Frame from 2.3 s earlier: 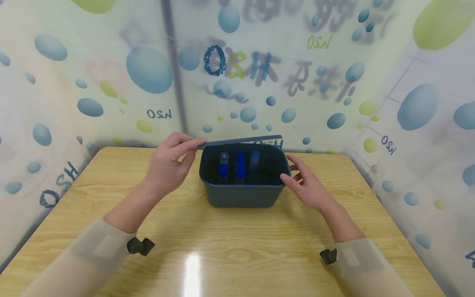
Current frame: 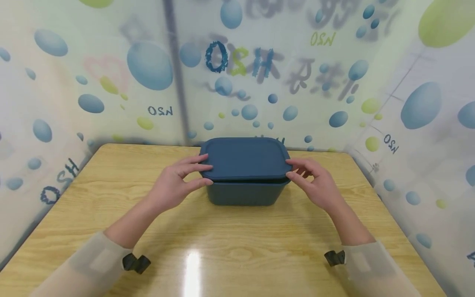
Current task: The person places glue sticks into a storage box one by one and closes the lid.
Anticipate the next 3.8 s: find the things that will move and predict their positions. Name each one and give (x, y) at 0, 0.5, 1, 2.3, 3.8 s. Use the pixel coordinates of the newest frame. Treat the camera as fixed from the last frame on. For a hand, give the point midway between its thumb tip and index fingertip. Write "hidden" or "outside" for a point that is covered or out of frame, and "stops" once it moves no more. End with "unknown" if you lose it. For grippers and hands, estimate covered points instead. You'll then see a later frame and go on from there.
left hand: (207, 175) (207, 178) (205, 179) (203, 155) unknown

